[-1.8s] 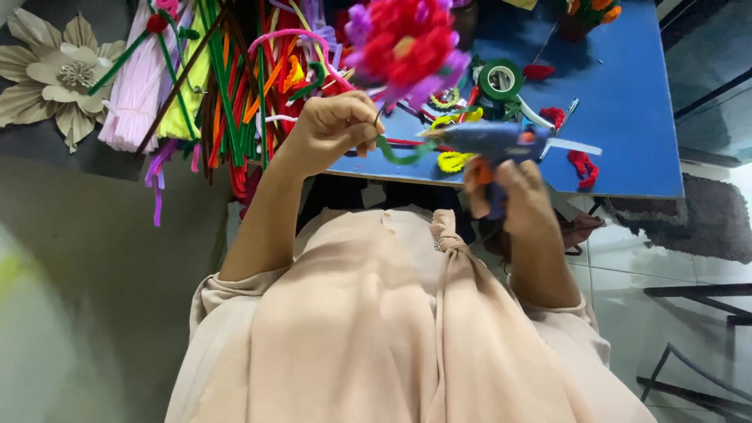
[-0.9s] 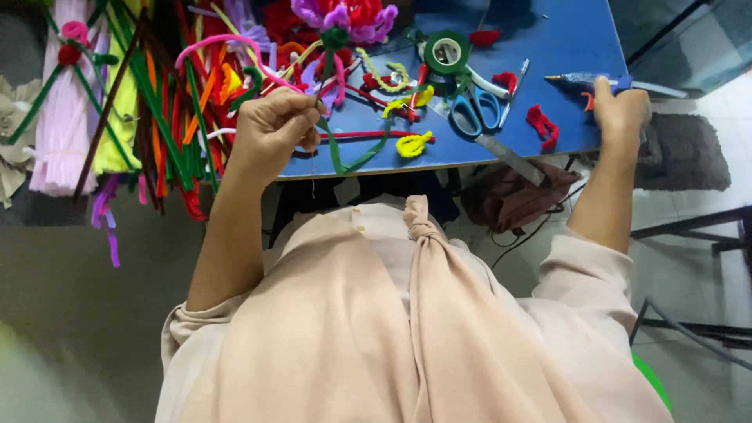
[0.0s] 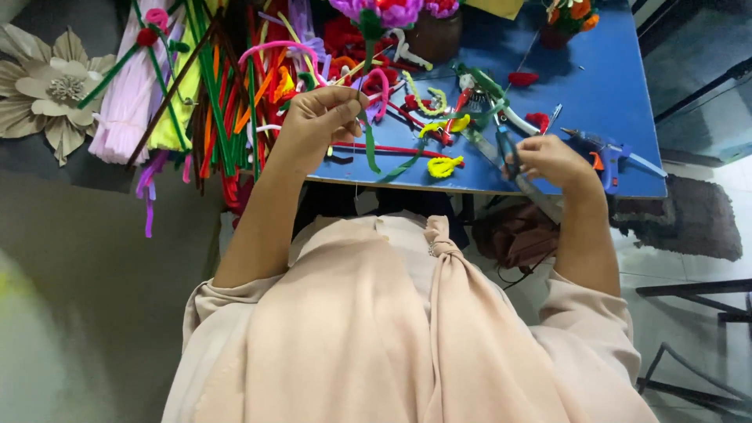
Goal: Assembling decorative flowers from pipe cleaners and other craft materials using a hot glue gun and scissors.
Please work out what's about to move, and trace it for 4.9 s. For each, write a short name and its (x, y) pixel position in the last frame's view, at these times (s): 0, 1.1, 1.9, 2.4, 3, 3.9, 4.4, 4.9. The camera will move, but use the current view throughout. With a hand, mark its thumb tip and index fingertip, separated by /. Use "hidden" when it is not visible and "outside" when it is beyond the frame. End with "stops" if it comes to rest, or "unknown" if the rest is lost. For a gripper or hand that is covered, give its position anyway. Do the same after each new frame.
red and purple pipe cleaner flower: (376, 12) outside outside outside outside (327, 1) (337, 10) (346, 13)
blue-handled scissors: (503, 143) (435, 184) (406, 173) (401, 176) (403, 169) (393, 156) (447, 123) (455, 124)
strip of green floral tape: (378, 174) (398, 161) (399, 121) (391, 124) (397, 127) (383, 140) (379, 181) (379, 181)
left hand: (357, 108)/(363, 101) (370, 79)/(376, 75) (368, 82)/(376, 81) (355, 76)/(362, 72) (362, 84)/(371, 82) (355, 82)/(363, 78) (361, 93)/(368, 88) (375, 105)/(384, 102)
right hand: (506, 157)/(509, 162) (459, 198)/(426, 217) (425, 185)/(396, 200) (419, 192)/(393, 205) (417, 182)/(384, 199) (400, 170)/(397, 190) (444, 140)/(467, 140) (388, 163)/(375, 164)

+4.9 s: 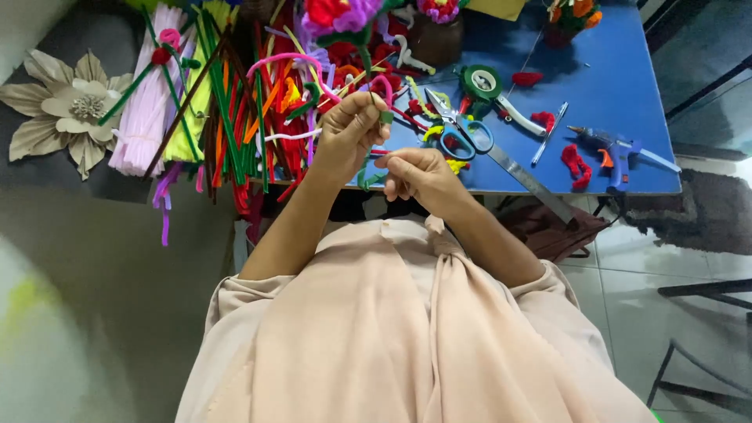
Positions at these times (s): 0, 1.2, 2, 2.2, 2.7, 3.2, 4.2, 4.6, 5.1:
red and purple pipe cleaner flower: (343, 19) (384, 33) (339, 27) (366, 38) (345, 77) (358, 19) (374, 36) (328, 44) (366, 113)
left hand: (375, 107)/(384, 103) (399, 141)/(396, 130) (403, 129)/(397, 128) (406, 133)/(400, 130) (404, 134)/(396, 138) (398, 127)/(399, 125) (400, 133)/(408, 129) (394, 142)/(406, 114) (385, 151)/(389, 136)
right hand: (390, 163)/(377, 165) (399, 192)/(390, 195) (404, 158)/(403, 151) (408, 153)/(406, 150) (414, 148)/(410, 146) (396, 176)/(397, 169) (403, 160)/(406, 160) (404, 166)/(410, 163) (394, 180)/(396, 175)

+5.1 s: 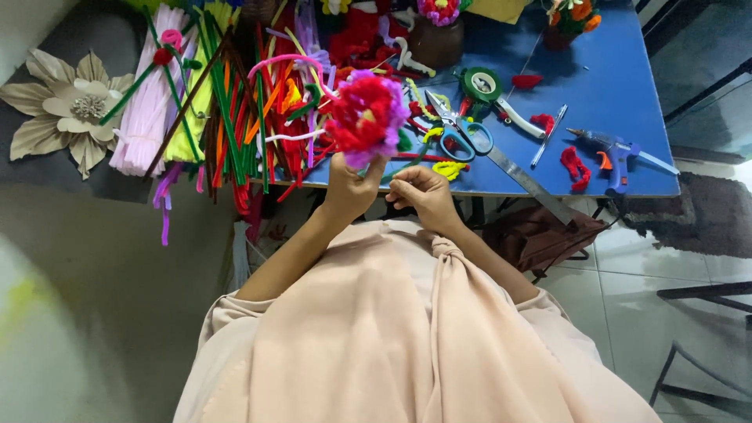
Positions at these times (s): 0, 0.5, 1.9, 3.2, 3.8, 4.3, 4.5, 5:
red and purple pipe cleaner flower: (367, 115) (333, 70) (369, 96) (375, 104) (353, 88) (354, 88) (351, 86) (361, 92)
left hand: (385, 152)/(390, 138) (370, 130)/(374, 114) (390, 154)/(391, 135) (392, 157)/(394, 140) (392, 149)/(389, 134) (386, 144)/(390, 138) (382, 138)/(384, 132) (388, 142)/(393, 135)
right hand: (395, 182)/(396, 177) (400, 180)/(393, 173) (415, 142)/(406, 128) (420, 141)/(417, 135) (405, 152)/(404, 147) (409, 149)/(409, 144) (408, 150)/(405, 149) (394, 155)/(393, 152)

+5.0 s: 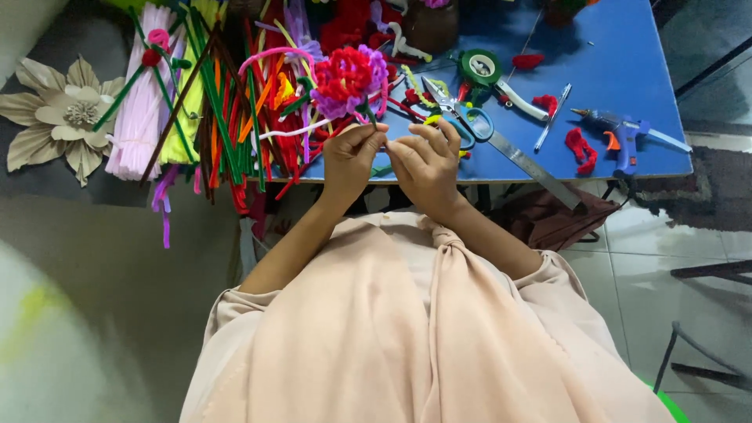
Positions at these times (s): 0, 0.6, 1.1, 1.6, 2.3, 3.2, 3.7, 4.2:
red and purple pipe cleaner flower: (349, 82) (335, 78) (345, 81) (372, 158) (308, 138) (293, 149) (266, 202) (287, 303)
blue hot glue gun: (623, 128) (623, 128) (623, 128) (623, 128) (623, 128) (621, 131) (661, 106) (537, 215)
left hand: (380, 132)/(385, 125) (375, 131)/(381, 127) (380, 137)/(384, 130) (393, 154)/(391, 142) (388, 140)/(389, 135) (386, 148)/(380, 144) (377, 184)/(379, 188) (371, 240)/(387, 234)
right hand: (387, 146)/(386, 143) (380, 153)/(385, 134) (385, 151)/(381, 150) (398, 144)/(397, 152) (398, 136)/(391, 144) (623, 154)/(641, 157) (623, 138)/(628, 135) (530, 246)/(520, 230)

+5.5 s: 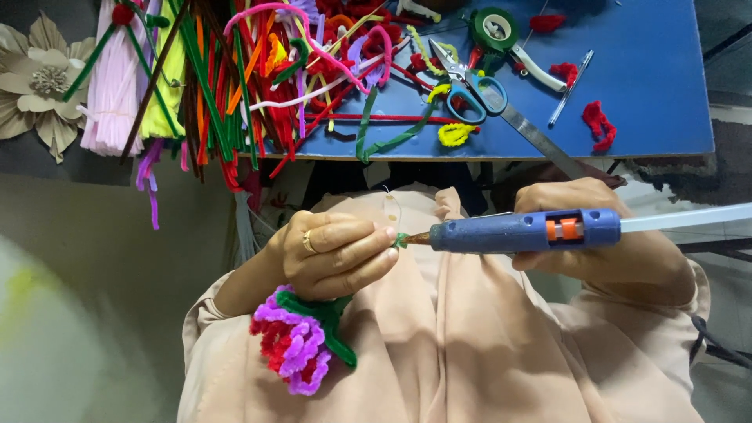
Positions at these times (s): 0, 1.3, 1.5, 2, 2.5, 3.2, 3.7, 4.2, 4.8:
red and purple pipe cleaner flower: (298, 336) (297, 337) (298, 337) (295, 337) (295, 338) (292, 339) (217, 221) (246, 134) (269, 112)
blue hot glue gun: (525, 231) (529, 233) (528, 233) (535, 224) (527, 224) (514, 227) (631, 76) (659, 99) (633, 98)
left hand: (385, 255)/(392, 253) (382, 248)/(389, 252) (381, 249)/(388, 252) (379, 251)/(388, 251) (380, 250)/(386, 250) (376, 248)/(386, 250) (357, 208)/(358, 210) (360, 130)/(354, 124) (377, 123)/(373, 124)
right hand: (511, 264)/(531, 246) (511, 266)/(534, 244) (512, 264)/(539, 246) (510, 253)/(535, 245) (512, 261)/(521, 240) (498, 265)/(517, 243) (633, 92)/(604, 118) (645, 103)/(633, 120) (643, 92)/(660, 109)

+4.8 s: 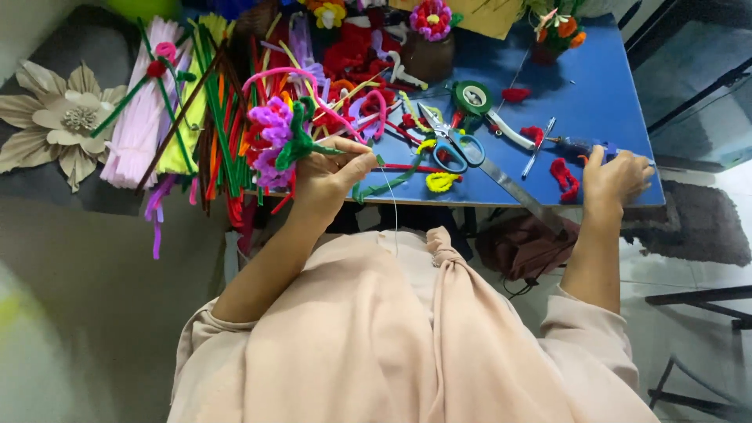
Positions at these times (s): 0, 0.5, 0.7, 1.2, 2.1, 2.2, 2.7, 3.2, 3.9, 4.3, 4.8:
red and purple pipe cleaner flower: (282, 141) (301, 143) (294, 138) (346, 87) (285, 156) (283, 148) (377, 85) (474, 155) (434, 99) (426, 94) (423, 94)
left hand: (374, 154)/(371, 155) (386, 157)/(383, 149) (383, 154)/(381, 146) (389, 160)/(383, 138) (371, 144)/(366, 136) (372, 142)/(362, 126) (380, 154)/(380, 159) (388, 176)/(393, 175) (392, 189)/(400, 189) (385, 173)/(402, 192) (397, 188)/(400, 187)
right hand: (599, 146)/(615, 161) (401, 201)/(382, 202) (390, 199)/(374, 193) (376, 194)/(368, 186) (389, 186)/(384, 171) (382, 189)/(376, 174) (371, 191)/(365, 179) (396, 172)/(386, 155) (406, 164)/(398, 156) (409, 160)/(401, 161) (400, 159)/(390, 160)

